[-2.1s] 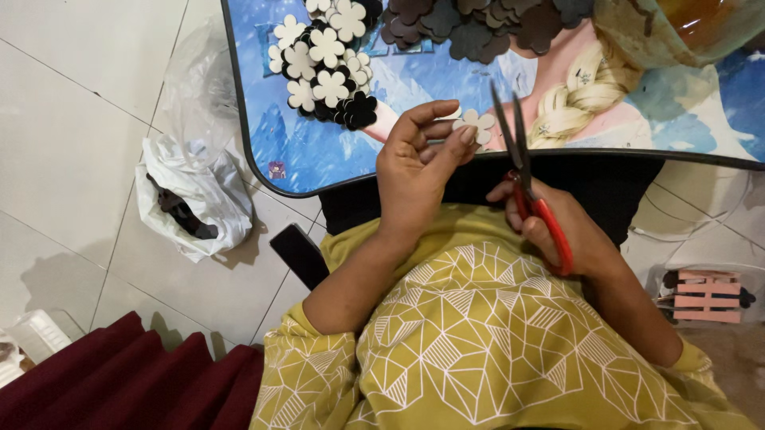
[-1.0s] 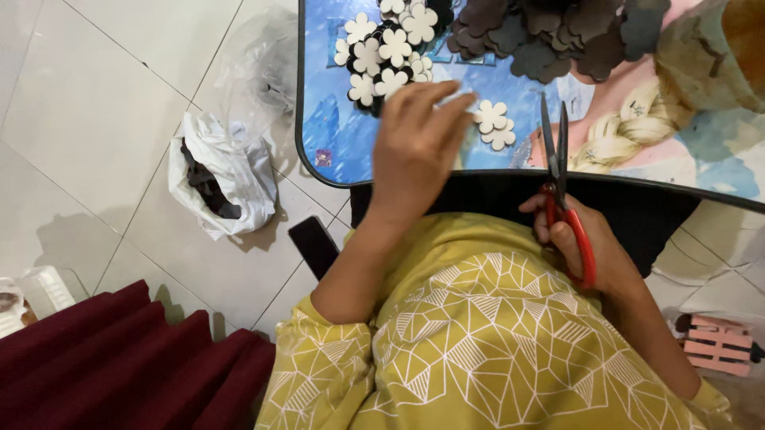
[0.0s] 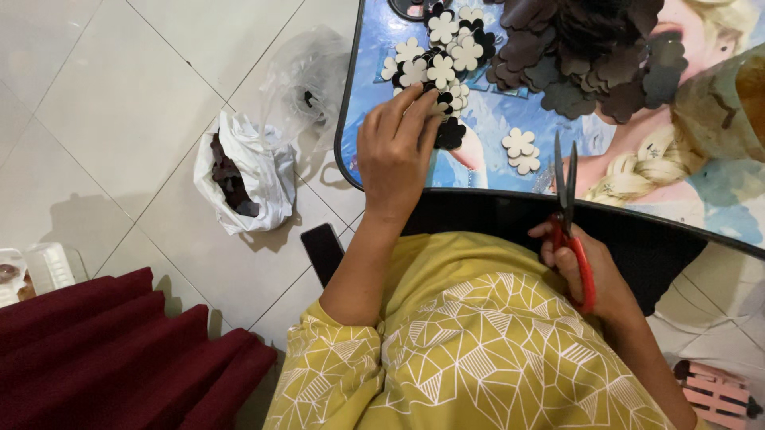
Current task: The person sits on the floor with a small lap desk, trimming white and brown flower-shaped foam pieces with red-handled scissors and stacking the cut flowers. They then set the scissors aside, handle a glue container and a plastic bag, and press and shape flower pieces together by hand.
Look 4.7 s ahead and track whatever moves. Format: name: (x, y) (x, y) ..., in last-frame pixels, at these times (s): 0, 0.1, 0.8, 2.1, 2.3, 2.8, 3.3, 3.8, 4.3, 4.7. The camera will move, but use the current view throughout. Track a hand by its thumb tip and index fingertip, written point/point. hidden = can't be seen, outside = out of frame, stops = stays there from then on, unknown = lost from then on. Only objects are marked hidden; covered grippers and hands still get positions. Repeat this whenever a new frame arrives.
red-handled scissors: (567, 225) (566, 225) (560, 237) (568, 239) (589, 227) (583, 228) (591, 226) (585, 225) (577, 227) (567, 229)
small white foam flower: (439, 104) (442, 104) (537, 195) (533, 190) (532, 171) (534, 174) (521, 155) stops
small white foam flower: hidden hidden hidden hidden hidden hidden hidden (454, 127) (511, 164) (516, 160)
left hand: (435, 120)/(431, 94) (437, 116)/(432, 99) (532, 194)/(530, 153) (524, 190)/(520, 147) (517, 186)/(514, 129) (532, 201)/(527, 131) (495, 145)/(495, 116) (455, 134)/(452, 110) (498, 152)/(506, 148) (522, 164)/(524, 145)
right hand: (557, 251)/(538, 235) (558, 251)/(540, 234) (552, 273)/(534, 247) (560, 264)/(548, 260) (583, 255)/(559, 252) (581, 256)/(555, 252) (583, 248)/(560, 247) (576, 249)/(556, 247) (568, 253)/(552, 251) (555, 257)/(544, 249)

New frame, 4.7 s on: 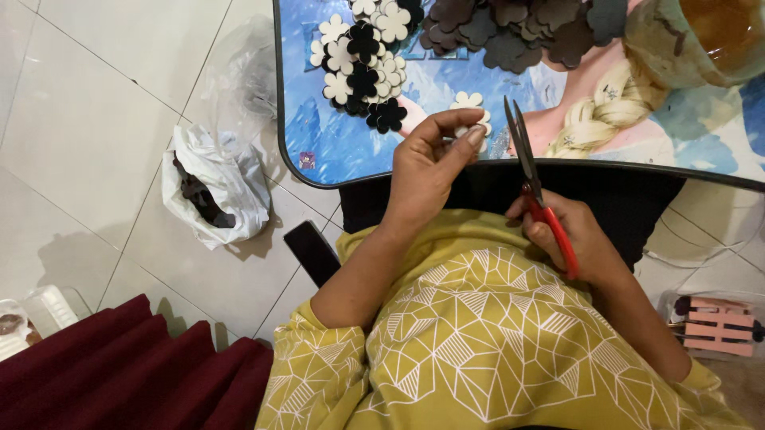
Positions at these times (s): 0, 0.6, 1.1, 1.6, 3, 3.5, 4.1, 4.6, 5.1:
small white foam flower: (471, 131) (487, 146) (495, 157) (510, 174) (508, 175) (505, 173) (497, 169) (496, 160) (492, 149)
left hand: (477, 135)/(477, 114) (478, 148)/(465, 118) (484, 155)/(482, 144) (503, 173)/(499, 160) (504, 176)/(503, 159) (502, 174)/(493, 145) (497, 172)/(490, 139) (493, 167)/(485, 127) (455, 135)/(474, 120)
right hand: (526, 225)/(518, 216) (522, 229)/(511, 218) (526, 235)/(507, 216) (530, 244)/(505, 217) (533, 244)/(516, 223) (535, 241)/(521, 229) (535, 242)/(529, 236) (549, 228)/(528, 222) (547, 226)/(525, 222)

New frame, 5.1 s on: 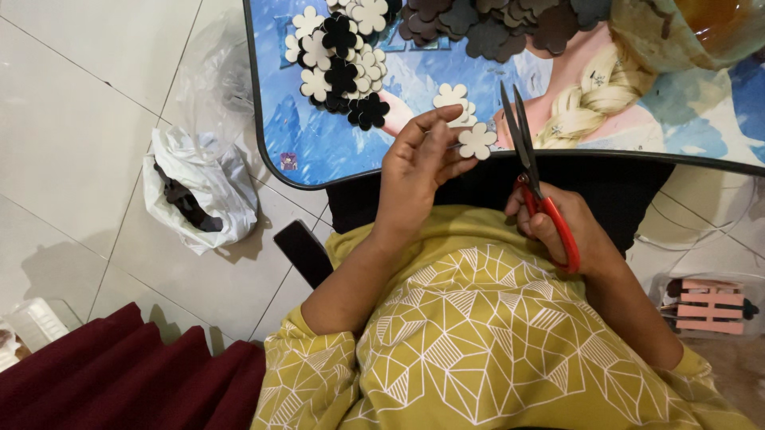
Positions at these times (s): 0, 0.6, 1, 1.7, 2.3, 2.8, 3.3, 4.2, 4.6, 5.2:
red-handled scissors: (533, 184) (536, 181) (537, 174) (533, 181) (526, 186) (524, 185) (525, 185) (516, 189) stops
small white foam flower: (477, 141) (455, 122) (441, 117) stops
small white foam flower with black back: (369, 111) (369, 111) (376, 104) (380, 114) (456, 128) (469, 128) (453, 133) (480, 144) (482, 146) (486, 143)
left hand: (439, 129)/(458, 112) (460, 133)/(451, 95) (391, 111)/(373, 83) (388, 118)/(379, 109) (457, 141)/(440, 95) (418, 121)/(449, 93) (456, 136)/(456, 124) (471, 148)/(458, 130) (474, 153)/(464, 124) (479, 151)/(470, 126)
right hand: (536, 218)/(515, 214) (538, 215)/(517, 210) (535, 206)/(518, 204) (534, 213)/(516, 208) (519, 219)/(511, 212) (520, 221)/(511, 211) (522, 222)/(510, 210) (511, 230)/(498, 205) (508, 226)/(500, 210) (507, 223)/(500, 207)

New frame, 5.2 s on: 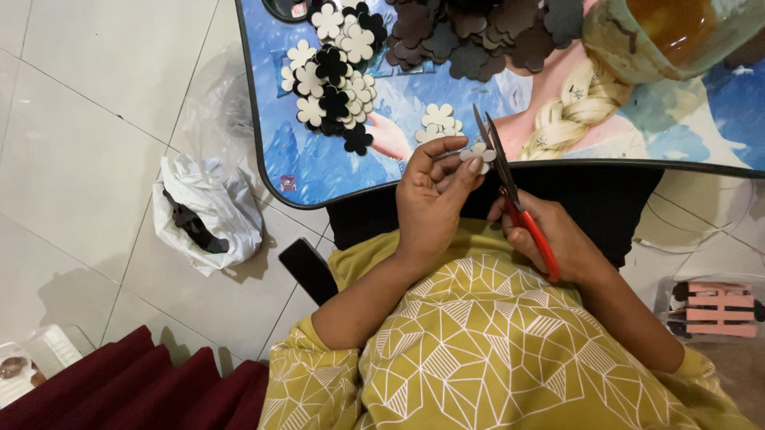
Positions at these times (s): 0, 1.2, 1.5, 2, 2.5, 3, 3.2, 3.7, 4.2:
small white foam flower with black back: (478, 156) (477, 158) (474, 159) (472, 159) (477, 161) (482, 165) (482, 165) (446, 148) (404, 128)
left hand: (473, 164)/(463, 140) (472, 165)/(466, 146) (467, 164)/(464, 144) (468, 164)/(464, 143) (477, 167)/(466, 135) (480, 171)/(475, 150) (480, 169)/(476, 150) (446, 152)/(443, 130) (435, 144)/(423, 114)
right hand: (504, 234)/(498, 217) (513, 234)/(506, 227) (511, 236)/(507, 229) (509, 236)/(508, 229) (510, 236)/(490, 213) (512, 236)/(494, 219) (512, 235)/(498, 223) (520, 221)/(504, 216) (524, 221)/(503, 217)

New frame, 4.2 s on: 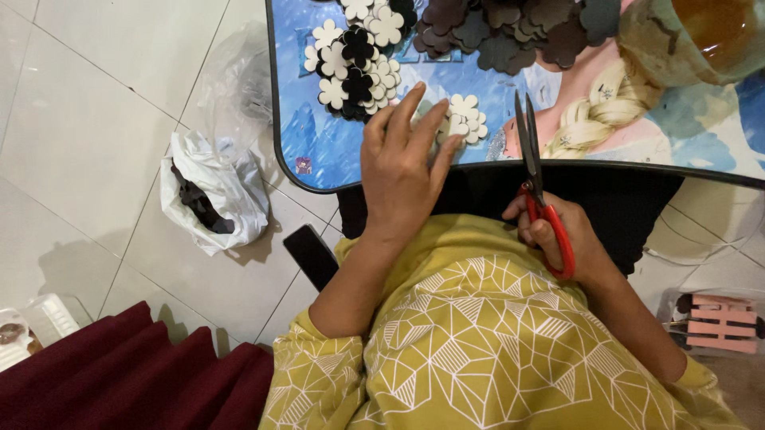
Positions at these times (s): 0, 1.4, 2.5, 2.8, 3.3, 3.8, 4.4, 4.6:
red-handled scissors: (537, 191) (522, 199) stops
left hand: (453, 138)/(443, 107) (486, 163)/(486, 138) (488, 164)/(482, 132) (487, 165)/(482, 133) (486, 163)/(487, 135) (484, 163)/(485, 135) (483, 165)/(480, 133) (482, 165)/(472, 127)
right hand: (536, 223)/(513, 218) (519, 239)/(505, 219) (521, 236)/(516, 227) stops

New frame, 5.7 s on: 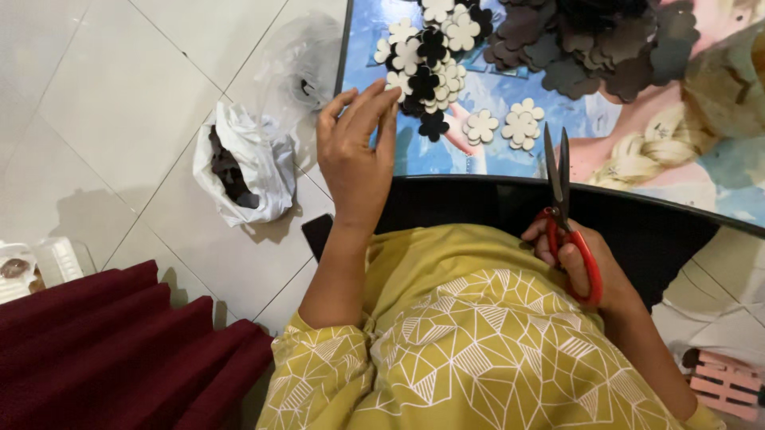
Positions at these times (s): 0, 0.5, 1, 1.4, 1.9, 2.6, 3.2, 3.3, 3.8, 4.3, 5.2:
red-handled scissors: (562, 217) (564, 217) (559, 221) (545, 221) (593, 225) (603, 210) (560, 220) (558, 220) (562, 223) stops
small white foam flower with black back: (433, 125) (439, 121) (467, 132) (507, 160) (524, 201) (538, 187) (545, 179) (545, 179) (546, 183) (549, 185) (538, 182)
left hand: (395, 115)/(395, 93) (444, 142)/(438, 127) (442, 129)/(447, 127) (494, 159)/(497, 147) (530, 186)/(528, 186) (532, 193)/(537, 163) (536, 183)/(536, 156) (535, 184)/(536, 155) (538, 190)/(538, 162) (541, 190)/(540, 163) (532, 187)/(531, 145)
right hand: (566, 249)/(532, 239) (567, 246)/(535, 238) (560, 249)/(531, 239) (544, 263)/(525, 245) (561, 272)/(545, 232) (579, 252)/(550, 210) (558, 267)/(527, 231) (557, 263)/(528, 237) (560, 275)/(534, 240) (565, 274)/(538, 248) (571, 277)/(534, 250)

